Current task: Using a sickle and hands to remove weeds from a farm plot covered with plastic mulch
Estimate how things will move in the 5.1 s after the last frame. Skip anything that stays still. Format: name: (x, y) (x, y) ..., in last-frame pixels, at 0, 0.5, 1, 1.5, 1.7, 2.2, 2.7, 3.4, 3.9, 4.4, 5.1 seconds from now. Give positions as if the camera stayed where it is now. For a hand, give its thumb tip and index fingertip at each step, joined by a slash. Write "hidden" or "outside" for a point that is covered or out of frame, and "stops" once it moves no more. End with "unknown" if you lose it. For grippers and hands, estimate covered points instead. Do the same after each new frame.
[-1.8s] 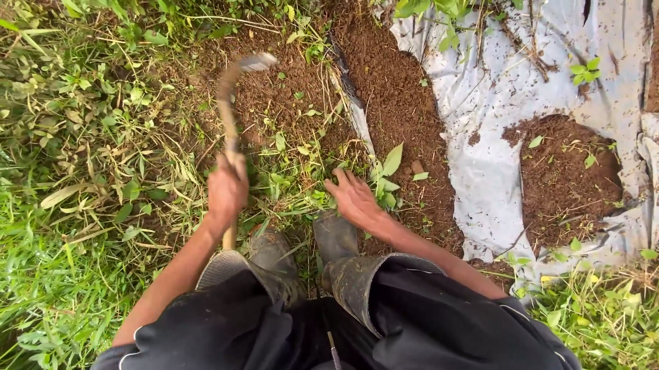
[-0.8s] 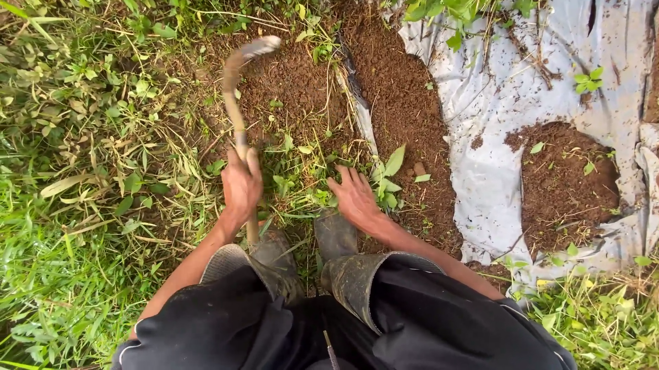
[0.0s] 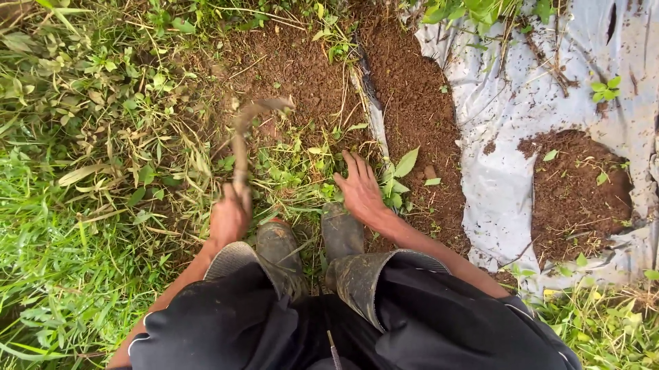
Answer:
sickle with wooden handle: (240, 170) (243, 162) (211, 150) (247, 166) (205, 151) (251, 167) (251, 163) (252, 178) (258, 188) (230, 168) (249, 148)
bunch of cut leafy weeds: (314, 175) (314, 175) (314, 175) (314, 175) (314, 175) (314, 175) (314, 175) (314, 175) (314, 175) (315, 174) (342, 165)
left hand: (245, 194)/(236, 195) (243, 189)/(237, 189) (231, 173)/(227, 178) (254, 184)/(247, 189) (234, 173)/(233, 179) (258, 187)/(252, 192) (256, 184)/(250, 190) (257, 192)/(246, 196) (264, 215)/(250, 215) (243, 190)/(239, 197) (258, 173)/(255, 181)
right hand: (341, 191)/(340, 180) (343, 193)/(339, 182) (345, 190)/(338, 181) (347, 191)/(342, 182) (348, 190)/(344, 181) (342, 191)/(337, 182) (345, 191)/(341, 184) (339, 193)/(338, 182) (325, 173)/(327, 146) (336, 173)/(297, 159) (351, 146)/(344, 131)

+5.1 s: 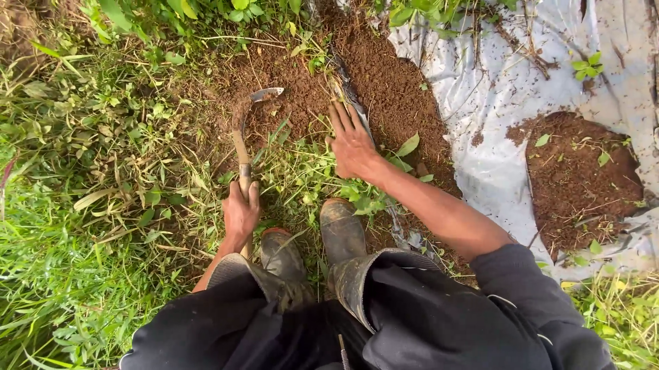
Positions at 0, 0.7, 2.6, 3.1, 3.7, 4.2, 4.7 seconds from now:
sickle with wooden handle: (243, 162) (238, 172) (226, 124) (195, 141) (188, 57) (132, 92) (76, 68)
bunch of cut leafy weeds: (327, 170) (351, 194) (615, 362) (615, 362) hidden hidden hidden
left hand: (253, 185)/(252, 193) (250, 197)/(249, 198) (223, 149)/(195, 147) (211, 167)/(195, 170) (204, 86)/(202, 96) (155, 108)/(153, 116) (106, 100)/(107, 114)
right hand: (337, 151)/(330, 137) (374, 207)/(383, 208) (529, 324)/(517, 323) unknown

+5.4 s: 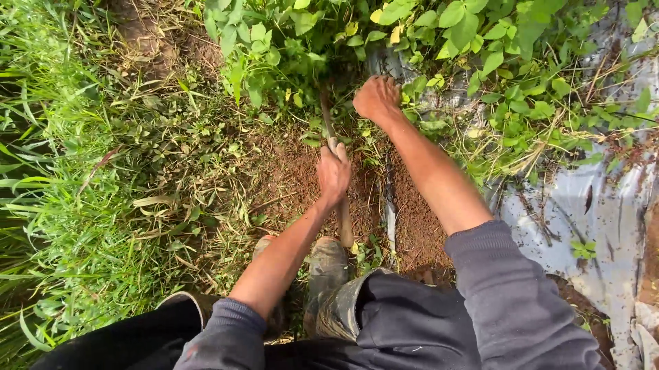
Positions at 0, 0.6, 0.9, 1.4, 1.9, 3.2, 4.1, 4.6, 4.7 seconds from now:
sickle with wooden handle: (329, 136) (334, 134) (335, 133) (326, 166) (337, 132) (332, 137) (342, 187) (347, 182) (343, 181)
weed clump with roots: hidden (375, 133) (375, 133) (375, 133) (375, 133) (375, 133) (363, 133) stops
left hand: (340, 147)/(342, 154) (342, 142)/(345, 149) (345, 139)/(349, 150) (334, 174)/(336, 181) (345, 141)/(344, 150) (339, 149)/(340, 160) (351, 190)/(352, 202) (353, 180)/(359, 193) (350, 188)/(354, 201)
right hand: (365, 96)/(376, 81) (373, 96)/(373, 92) (375, 98)/(373, 94) (373, 95)/(375, 95) (379, 95)/(374, 95) (368, 110)/(368, 125) (366, 121)/(366, 130) (359, 133)/(362, 139) (354, 135)/(353, 154)

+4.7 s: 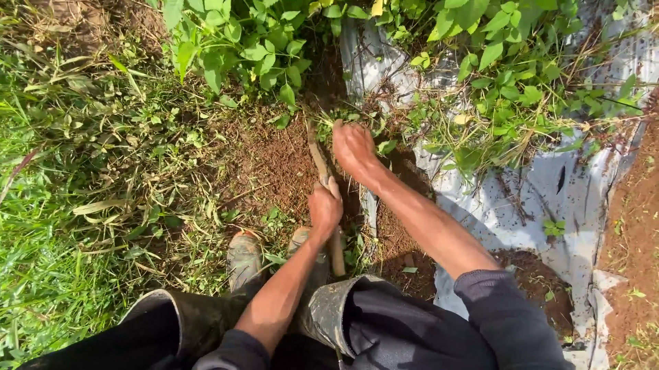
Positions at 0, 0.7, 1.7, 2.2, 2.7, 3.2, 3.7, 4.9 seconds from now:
sickle with wooden handle: (323, 173) (316, 164) (329, 187) (319, 190) (326, 192) (266, 174) (262, 168) (229, 162)
weed clump with roots: (342, 125) (348, 154) (399, 84) (395, 80) (370, 85) (374, 133) (376, 185) (335, 183)
left hand: (332, 180)/(336, 192) (327, 171)/(328, 183) (344, 190)/(343, 202) (332, 196)/(335, 203) (335, 201)/(336, 205) (280, 175)/(285, 181) (275, 172)/(279, 178) (244, 163)/(251, 170)
right hand: (337, 125)/(335, 145) (364, 163)/(362, 175) (408, 113)/(412, 100) (409, 106)/(403, 100) (396, 110)/(383, 109) (325, 184)/(334, 132) (341, 195)/(333, 183) (358, 157)/(352, 143)

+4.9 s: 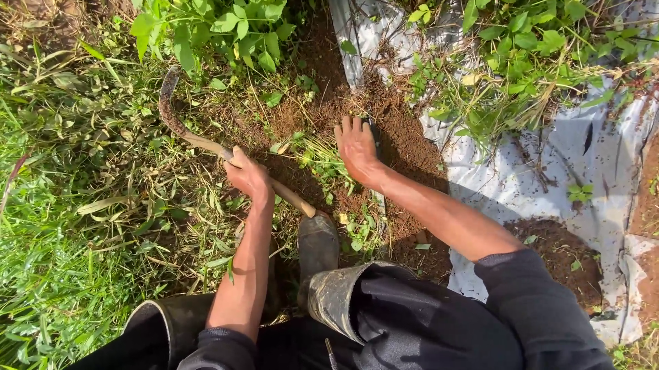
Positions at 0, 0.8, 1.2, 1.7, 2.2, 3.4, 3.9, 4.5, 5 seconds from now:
sickle with wooden handle: (220, 151) (217, 153) (185, 136) (159, 126) (171, 126) (197, 126) (212, 121) (222, 122) (220, 121)
left hand: (236, 150)/(245, 157) (228, 152)/(236, 159) (198, 138)/(205, 144) (175, 126)/(185, 136) (186, 127)/(195, 135) (216, 128)/(219, 131) (231, 124)/(229, 124) (238, 127)/(239, 125) (239, 126)/(242, 133)
right hand: (355, 134)/(348, 119) (359, 136)/(364, 145) (373, 138)/(374, 150) (307, 163)/(308, 151) (350, 135)/(354, 141) (380, 89)/(374, 103) (373, 130)/(371, 138) (344, 101)/(343, 104) (382, 49)/(378, 37)

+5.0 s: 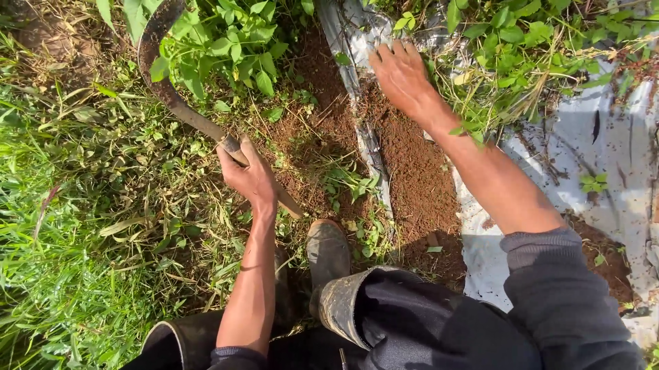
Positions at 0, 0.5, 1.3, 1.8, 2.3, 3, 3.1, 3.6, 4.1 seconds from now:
sickle with wooden handle: (223, 138) (233, 134) (258, 137) (261, 124) (322, 140) (344, 151) (345, 158) (354, 157) (366, 156)
left hand: (241, 141)/(245, 147) (252, 138)/(254, 140) (276, 145)/(276, 151) (277, 135)/(277, 137) (327, 151)/(321, 159) (352, 169)/(348, 174) (355, 177)/(353, 181) (361, 180)/(359, 185) (374, 176)/(374, 181)
right hand: (374, 57)/(370, 45) (370, 113)/(369, 100) (385, 110)/(380, 104) (346, 150)/(339, 138) (401, 110)/(406, 105) (405, 99)/(405, 103) (403, 104)/(404, 103) (402, 111)/(401, 114) (403, 112)/(397, 119)

